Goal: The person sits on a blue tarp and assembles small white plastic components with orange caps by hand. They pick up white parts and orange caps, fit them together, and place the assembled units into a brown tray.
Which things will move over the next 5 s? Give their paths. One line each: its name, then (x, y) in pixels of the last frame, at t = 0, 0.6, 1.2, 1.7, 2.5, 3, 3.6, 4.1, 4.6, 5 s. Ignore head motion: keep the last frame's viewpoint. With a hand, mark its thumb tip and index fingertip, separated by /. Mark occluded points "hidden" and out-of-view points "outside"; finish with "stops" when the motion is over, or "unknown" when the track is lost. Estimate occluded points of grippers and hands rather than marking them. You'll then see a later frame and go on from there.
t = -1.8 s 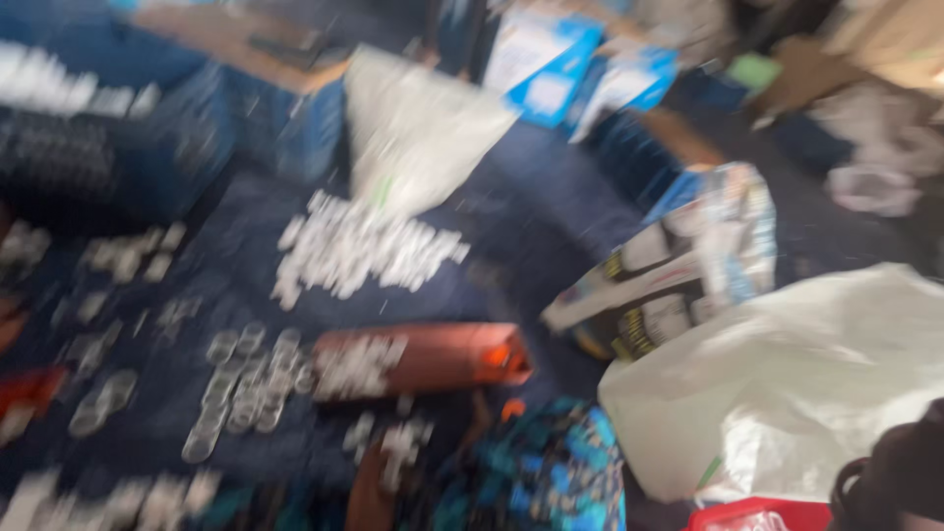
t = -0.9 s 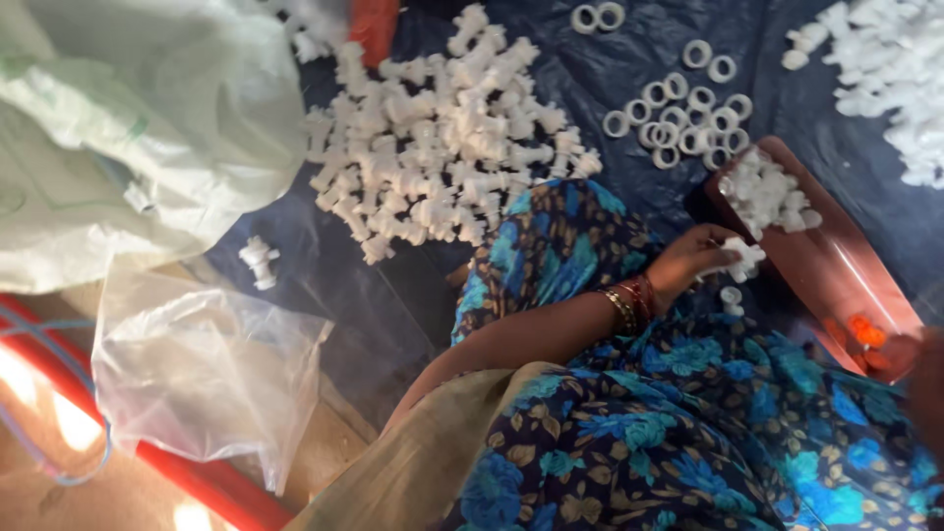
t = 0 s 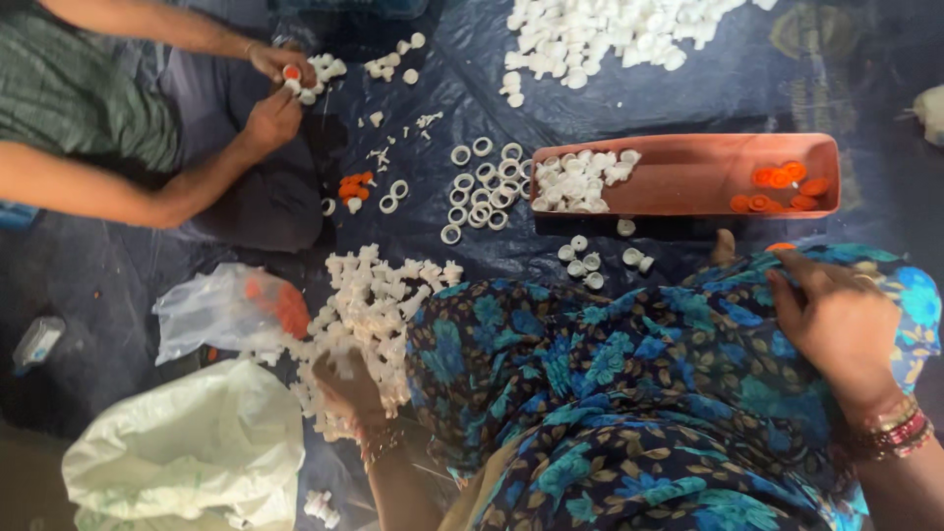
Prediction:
left hand: (358, 351)/(329, 352) (461, 249)/(429, 237) (641, 286)/(664, 276) (635, 292)/(628, 288) (635, 292)/(619, 296) (623, 288)/(607, 289) (624, 284)/(607, 287) (625, 287)/(606, 285) (627, 291)/(610, 285) (633, 264)/(630, 261)
right hand: (776, 271)/(787, 257) (773, 269)/(784, 254) (761, 264)/(769, 266) (760, 263)/(772, 269) (758, 259)/(768, 263) (754, 259)/(766, 264) (761, 258)/(773, 262) (768, 257)/(778, 262) (747, 254)/(753, 245) (664, 203)/(657, 194)

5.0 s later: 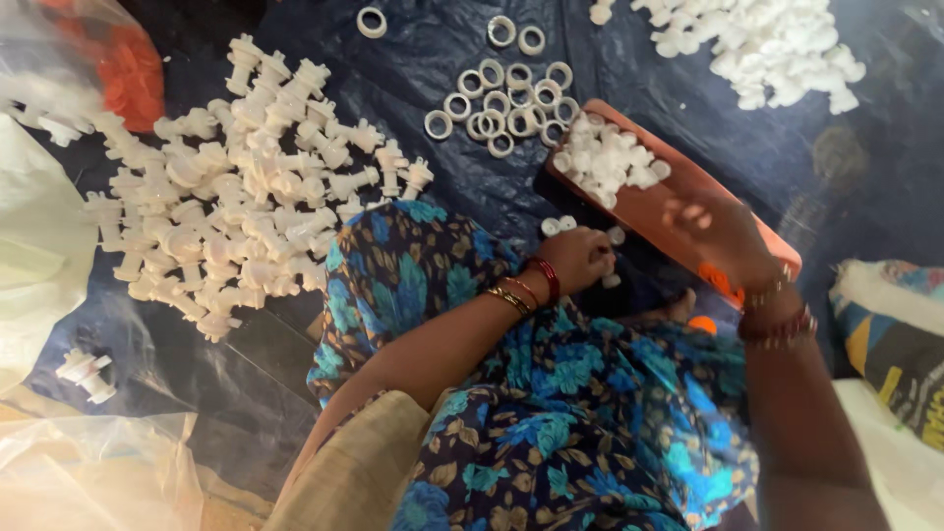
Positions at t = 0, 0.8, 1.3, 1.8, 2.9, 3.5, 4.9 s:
white plastic valve body: hidden (663, 148) (616, 279) (605, 254) (614, 262) (616, 267) (608, 248)
orange disc cap: hidden hidden hidden hidden (654, 257) (630, 262) (614, 247)
left hand: (610, 261)/(606, 254) (611, 236)/(605, 225) (620, 267)/(622, 275) (610, 243)/(609, 243) (610, 267)/(610, 251) (615, 271)/(621, 252) (610, 255)/(611, 231)
right hand: (675, 222)/(671, 210) (679, 155)/(689, 123) (762, 255)/(772, 242) (718, 265)/(725, 262) (657, 267)/(665, 258) (644, 274)/(647, 267) (675, 253)/(672, 238)

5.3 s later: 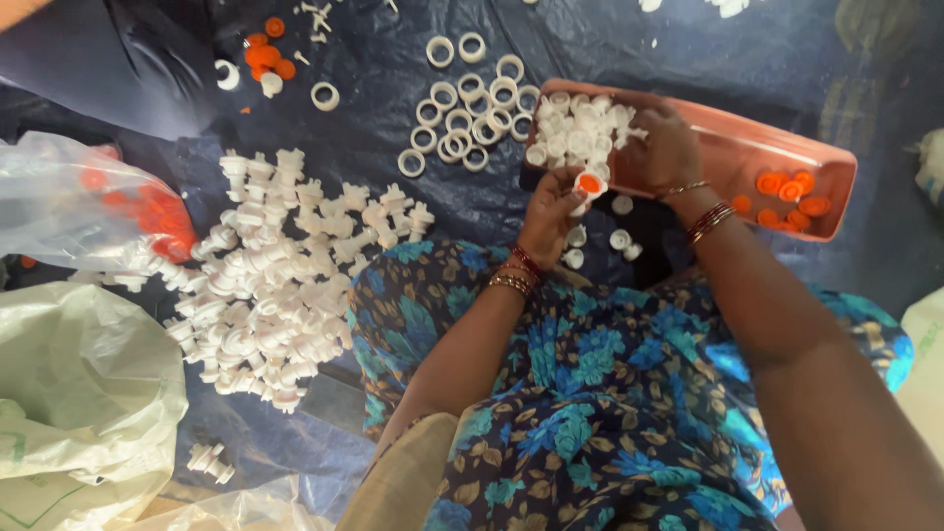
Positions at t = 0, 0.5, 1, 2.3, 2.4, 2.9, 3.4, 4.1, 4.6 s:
white plastic valve body: (587, 189) (593, 185) (599, 202) (576, 192) (569, 189) (479, 168) (541, 158) (615, 210) (612, 208)
orange disc cap: (588, 183) (597, 180) (613, 199) hidden hidden hidden hidden hidden hidden
white plastic valve top: hidden hidden (629, 200) (594, 185) (585, 183) (486, 157) (547, 151) (643, 204) (644, 203)
white plastic ring nut: hidden hidden hidden hidden hidden hidden (612, 191) (633, 205) (634, 205)
left hand: (583, 193)/(581, 170) (591, 193)/(588, 171) (615, 213)/(619, 183) (594, 192)/(592, 175) (583, 189)/(580, 171) (491, 166)/(475, 150) (550, 155)/(550, 137) (631, 219)/(630, 195) (631, 216)/(632, 192)
right hand: (632, 137)/(635, 127) (630, 141)/(636, 135) (638, 204)/(632, 190) (672, 155)/(681, 143) (687, 145)/(696, 136) (511, 189)/(507, 184) (611, 209)/(619, 185) (644, 218)/(637, 184) (641, 222)/(631, 185)

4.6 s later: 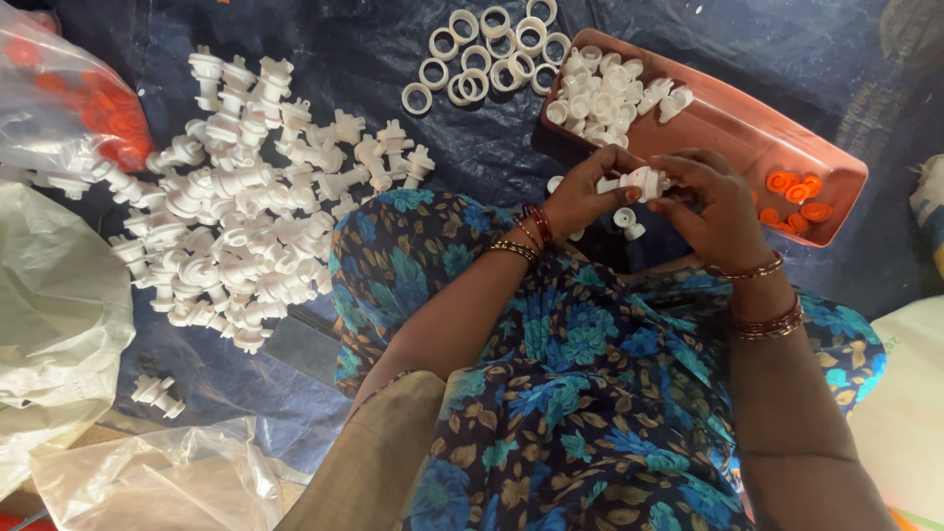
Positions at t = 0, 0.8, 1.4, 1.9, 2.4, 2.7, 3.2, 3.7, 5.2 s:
white plastic valve top: (656, 183) (658, 180) (649, 181) (640, 189) (639, 193) hidden hidden hidden hidden
white plastic valve body: outside outside outside outside outside outside outside outside (586, 168)
left hand: (638, 194)/(642, 169) (637, 194)/(637, 168) (633, 196)/(632, 172) (626, 195)/(625, 179) (621, 193)/(618, 174) (625, 184)/(620, 173) (550, 125)/(561, 137) (530, 100)/(556, 111) (574, 127)/(581, 127)
right hand: (654, 202)/(653, 161) (657, 200)/(677, 130) (663, 187)/(673, 132) (640, 211)/(643, 181) (632, 204)/(633, 183) (632, 172)/(621, 186) outside (561, 36)/(561, 25) (739, 151)/(745, 142)

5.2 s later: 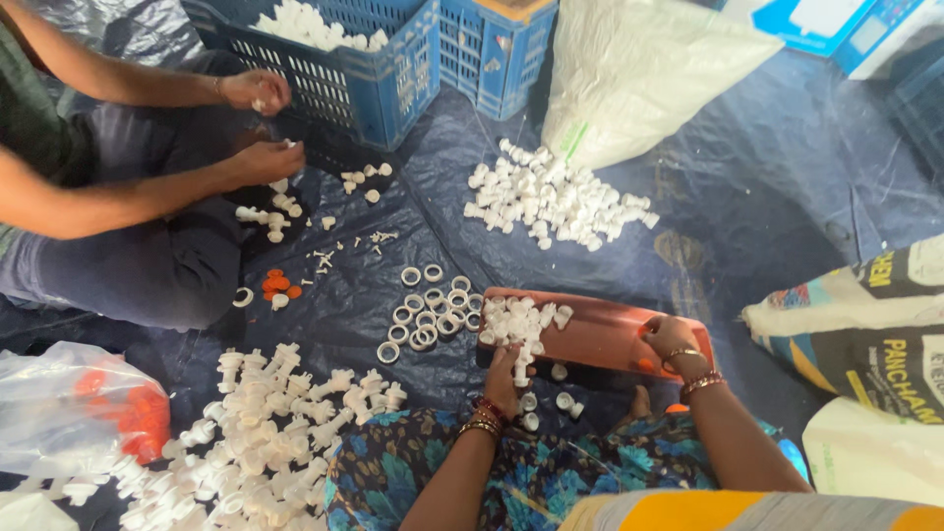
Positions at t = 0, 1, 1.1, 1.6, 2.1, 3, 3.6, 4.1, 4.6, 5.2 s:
white plastic valve body: (522, 364) hidden hidden (569, 348) (575, 351) (570, 347) (544, 337) (519, 334) (532, 333) (556, 336)
orange disc cap: hidden hidden hidden hidden (591, 338) (570, 339) (546, 332) (518, 330) (532, 329) (559, 331)
left hand: (515, 348)/(522, 348) (528, 242)/(536, 242) (529, 276)/(535, 273) (570, 350)/(563, 340) (590, 362)/(577, 336) (583, 359)/(566, 334) (557, 341)/(542, 327) (526, 333)/(515, 325) (544, 335)/(528, 325) (571, 343)/(556, 318)

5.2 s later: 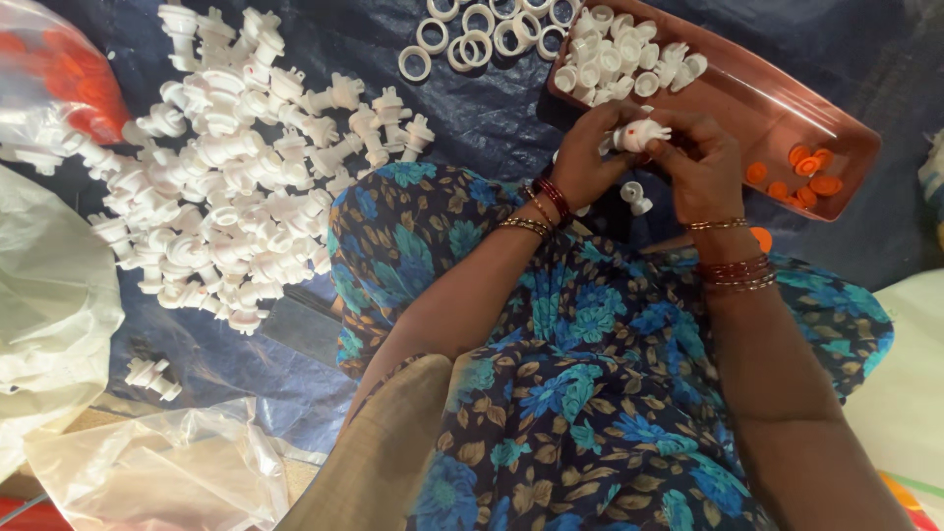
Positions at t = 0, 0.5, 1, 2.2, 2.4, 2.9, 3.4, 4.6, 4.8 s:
white plastic valve body: (625, 139) (630, 134) (552, 98) (613, 132) (583, 129) (577, 125) (588, 132) (587, 134) (582, 141)
white plastic valve top: (651, 133) (647, 130) (570, 87) (594, 123) (597, 127) (591, 122) (602, 132) stops
left hand: (641, 157)/(641, 113) (640, 152)/(645, 110) (571, 101)/(555, 81) (612, 153)/(604, 126) (582, 142)/(575, 118) (580, 138)/(580, 116) (589, 143)/(588, 125) (585, 143)/(587, 125) (585, 143)/(584, 132)
right hand: (652, 144)/(658, 120) (654, 134)/(651, 121) (538, 70)/(540, 51) (641, 147)/(651, 108) (625, 151)/(630, 102) (615, 146)/(616, 110) (623, 146)/(629, 98) (601, 166)/(615, 97) (605, 157)/(619, 96)

